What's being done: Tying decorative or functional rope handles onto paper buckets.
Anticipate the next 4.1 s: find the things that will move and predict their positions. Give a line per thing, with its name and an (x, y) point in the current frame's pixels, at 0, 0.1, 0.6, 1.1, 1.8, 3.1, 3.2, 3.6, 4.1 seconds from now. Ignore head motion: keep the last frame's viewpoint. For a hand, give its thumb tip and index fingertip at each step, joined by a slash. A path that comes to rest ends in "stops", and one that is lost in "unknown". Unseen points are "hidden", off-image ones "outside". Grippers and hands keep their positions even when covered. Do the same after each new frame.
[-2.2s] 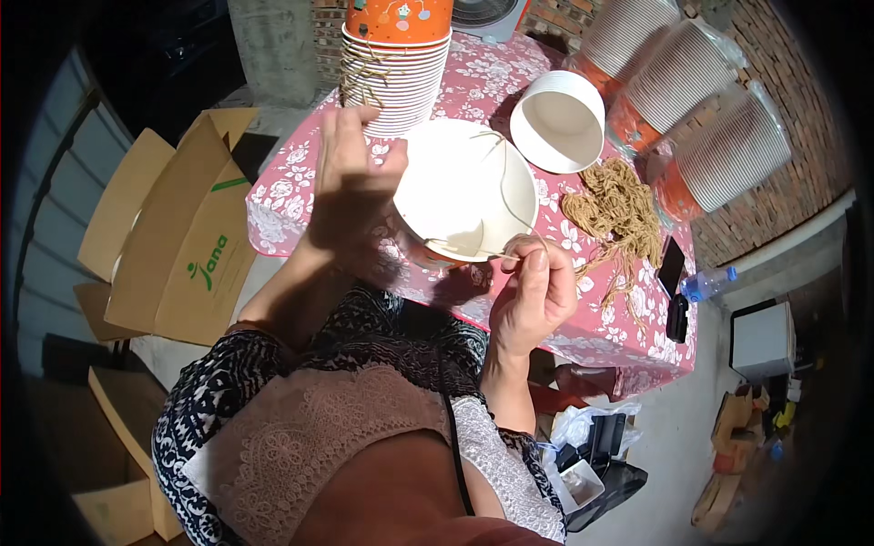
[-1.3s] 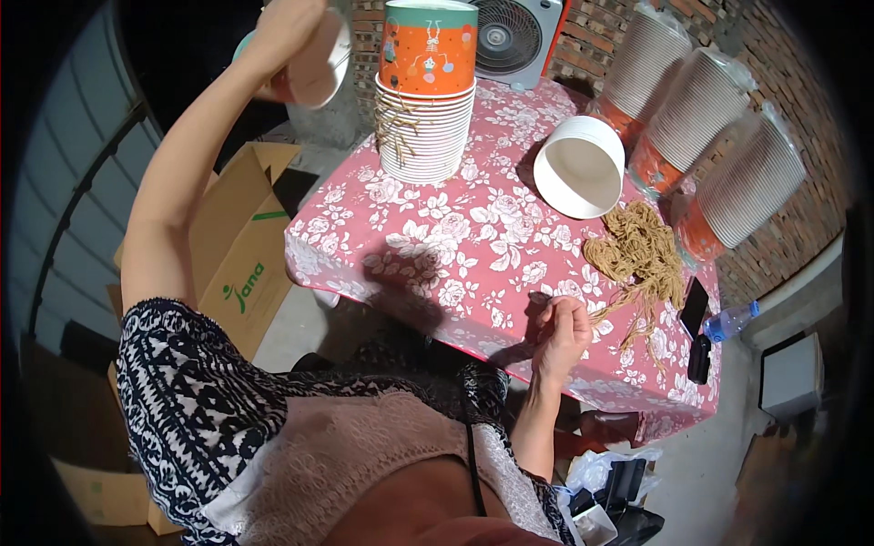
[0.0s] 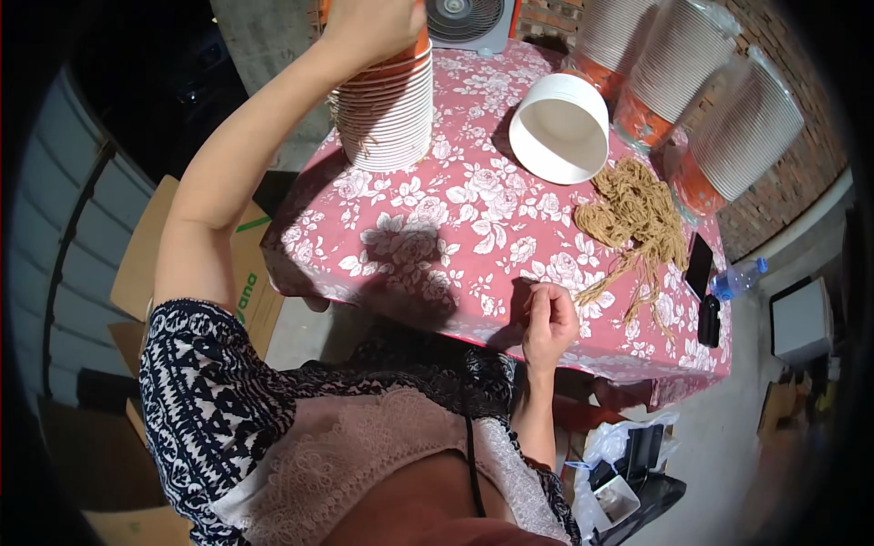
orange paper bucket with white interior: (559, 136) (559, 136) (558, 136) (565, 141) (560, 149) (516, 179) (508, 175) (525, 187) (527, 209)
tan rope strand: hidden hidden hidden hidden hidden hidden (634, 306) (630, 309) (652, 285)
left hand: (431, 3)/outside (429, 18)/outside (534, 109)/(535, 94) (543, 99)/(541, 95) (538, 108)/(531, 99) (454, 180)/(466, 187) (445, 184)/(455, 192) (461, 172)/(474, 172) (436, 200)/(440, 186)
right hand: (542, 289)/(533, 290) (538, 289)/(530, 289) (526, 292)/(522, 290) (523, 292)/(521, 292) (523, 292)/(521, 291) (598, 321)/(591, 319) (624, 325)/(615, 323) (620, 328)/(618, 330) (634, 299)/(637, 291)

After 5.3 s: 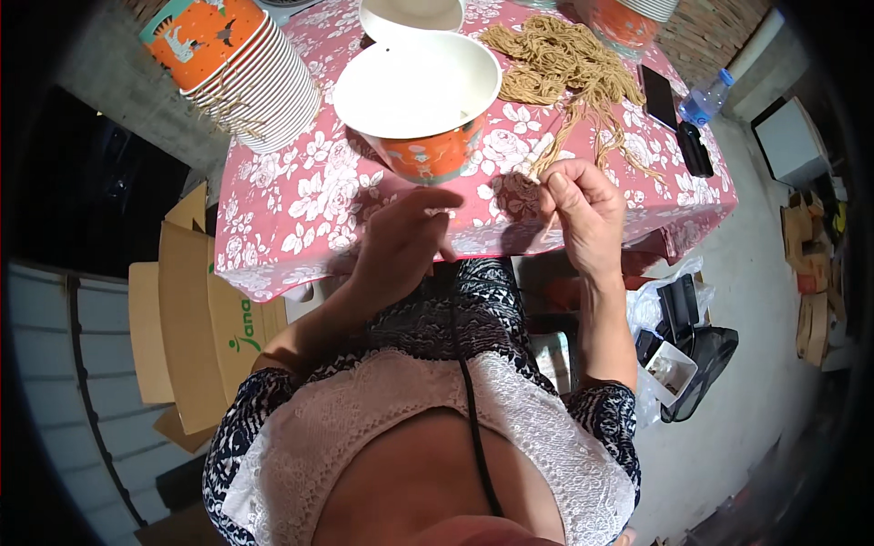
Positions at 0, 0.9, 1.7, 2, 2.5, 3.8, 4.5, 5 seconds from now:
tan rope strand: (537, 182) (454, 176) (457, 174) (460, 138) (461, 133) (468, 161) (487, 127) (487, 124)
left hand: (442, 216)/(460, 209) (409, 172)/(412, 187) (443, 165)/(434, 185) (398, 108)/(397, 129) (399, 74)/(387, 85) (454, 92)/(445, 111) (480, 138)/(483, 128) (477, 128)/(474, 126)
right hand: (555, 178)/(543, 178) (483, 187)/(483, 186) (471, 183)/(471, 182) (476, 169)/(481, 176) (476, 160)/(486, 172) (484, 207)/(484, 200) (502, 136)/(505, 130) (508, 141)/(508, 126)

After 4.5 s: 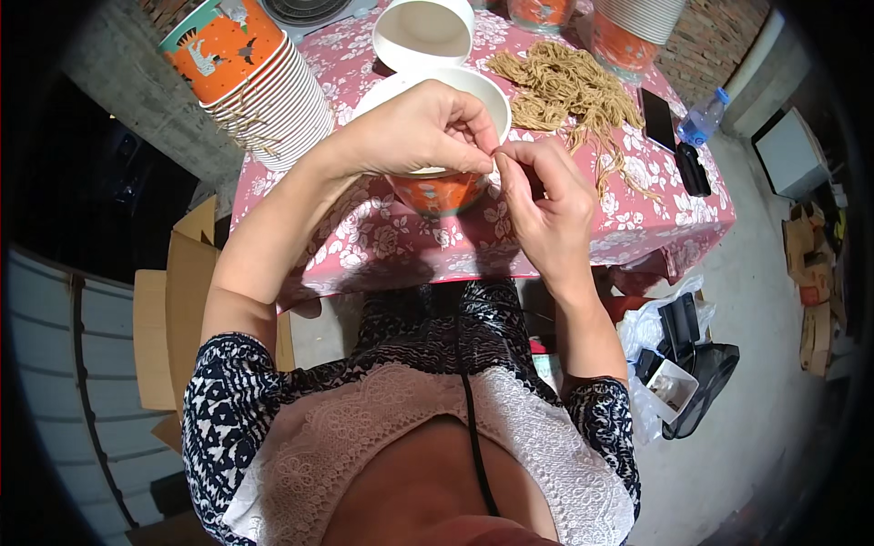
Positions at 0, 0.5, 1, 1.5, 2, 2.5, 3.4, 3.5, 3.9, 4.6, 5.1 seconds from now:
tan rope strand: (493, 154) (493, 151) (492, 158) (490, 159) (492, 158) (480, 165) (488, 176) (487, 176) (485, 179) (486, 180) (479, 182)
left hand: (487, 164)/(489, 155) (484, 155)/(481, 153) (488, 153)/(484, 144) (483, 155)/(484, 146) (484, 150)/(488, 145) (463, 131)/(476, 121) (475, 208)/(469, 193) (474, 203)/(469, 192) (468, 201)/(470, 202) (458, 211)/(462, 203) (466, 208)/(466, 197)
right hand: (507, 162)/(510, 157) (512, 167)/(512, 153) (487, 180)/(494, 177) (472, 186)/(479, 181) (489, 170)/(502, 147) (490, 166)/(493, 169) (507, 164)/(502, 182) (505, 165)/(500, 184) (512, 165)/(495, 183) (501, 175)/(491, 179) (490, 175)/(480, 194)

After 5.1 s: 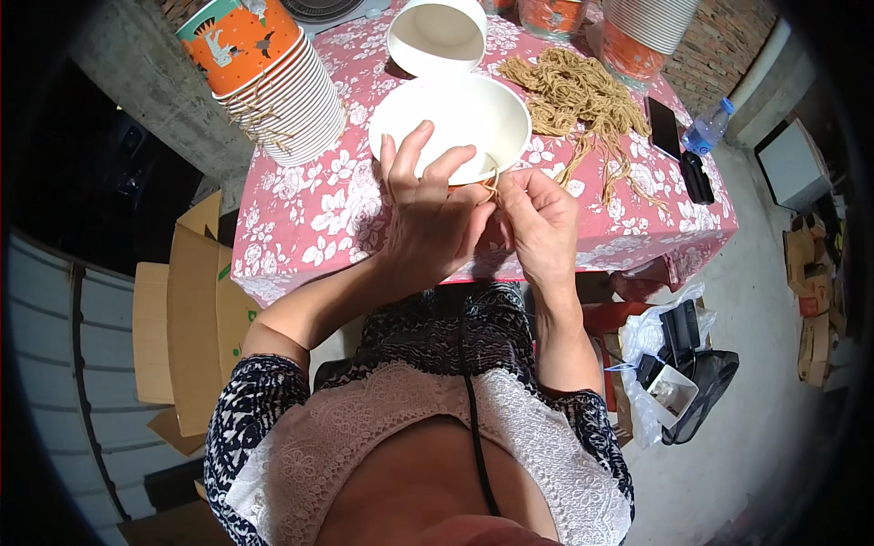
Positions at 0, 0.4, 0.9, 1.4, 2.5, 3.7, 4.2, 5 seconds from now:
left hand: (479, 208)/(480, 196) (468, 205)/(474, 203) (465, 203)/(468, 202) (469, 198)/(469, 193) (490, 162)/(489, 153) (484, 165)/(490, 158) (485, 166)/(490, 156) (491, 159)/(492, 165)
right hand: (504, 177)/(493, 194) (522, 180)/(505, 187) (495, 184)/(493, 188) (493, 176)/(487, 183) (496, 183)/(500, 180) (492, 177)/(494, 170) (497, 173)/(496, 169) (499, 175)/(507, 170)

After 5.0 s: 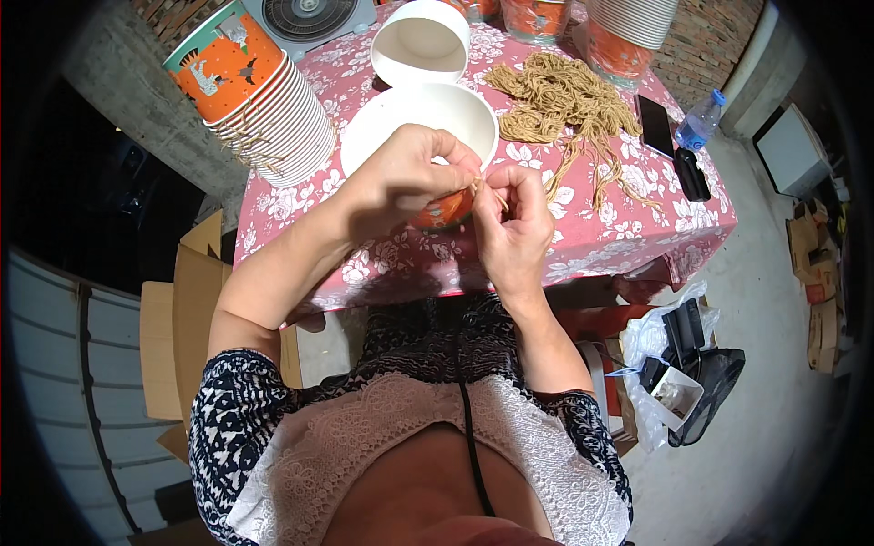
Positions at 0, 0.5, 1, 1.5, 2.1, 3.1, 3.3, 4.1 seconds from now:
orange paper bucket with white interior: (422, 152) (421, 152) (420, 151) (416, 144) (418, 149) (434, 188) stops
tan rope strand: (479, 183) (475, 178) (488, 177) (491, 179) hidden (465, 75) (486, 76) (494, 73)
left hand: (470, 174)/(474, 180) (470, 167)/(473, 171) (465, 176)/(468, 172) (459, 171)/(455, 168) (340, 167)/(356, 155) (448, 86)/(447, 76) (483, 96)/(483, 100) (492, 112)/(490, 114)
right hand: (481, 188)/(490, 182) (476, 190)/(481, 182) (493, 188)/(497, 187) (507, 183)/(511, 192) (558, 197)/(551, 204) (492, 60)/(495, 61) (488, 55)/(488, 52) (501, 57)/(501, 55)

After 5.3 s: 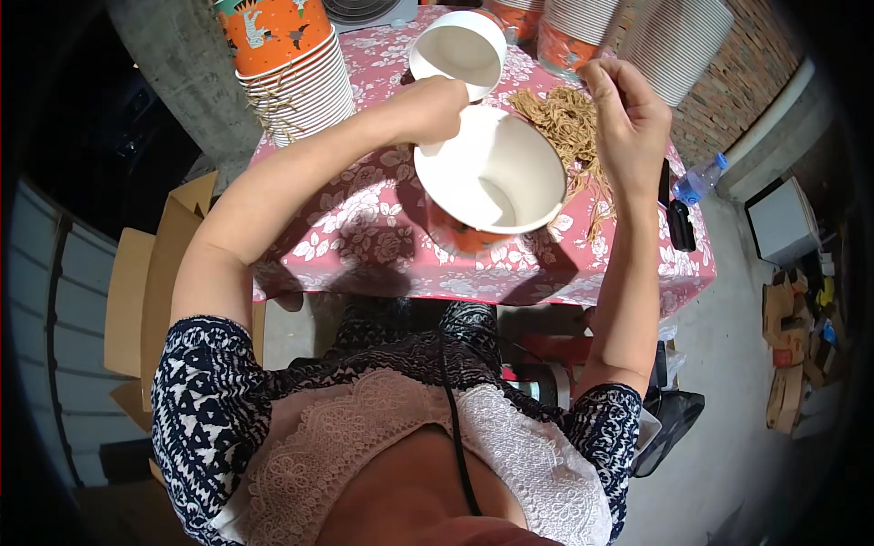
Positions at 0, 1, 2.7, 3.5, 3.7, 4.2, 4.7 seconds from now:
orange paper bucket with white interior: (486, 177) (465, 157) (453, 137) (451, 138) (450, 139) (452, 139) (457, 139)
tan rope strand: (565, 150) (492, 133) (465, 138) (495, 134) (494, 134) (496, 153) (489, 148)
left hand: (450, 118)/(451, 121) (443, 97)/(445, 100) (477, 222)/(475, 214) (470, 141)/(470, 143) (468, 142)/(467, 143) (481, 157)/(491, 150) (476, 141)/(468, 146)
right hand: (593, 70)/(588, 67) (538, 175)/(527, 180) (513, 213)/(506, 206) (526, 176)/(529, 174) (523, 175)/(528, 173) (517, 168)/(522, 167) (506, 178)/(510, 171)

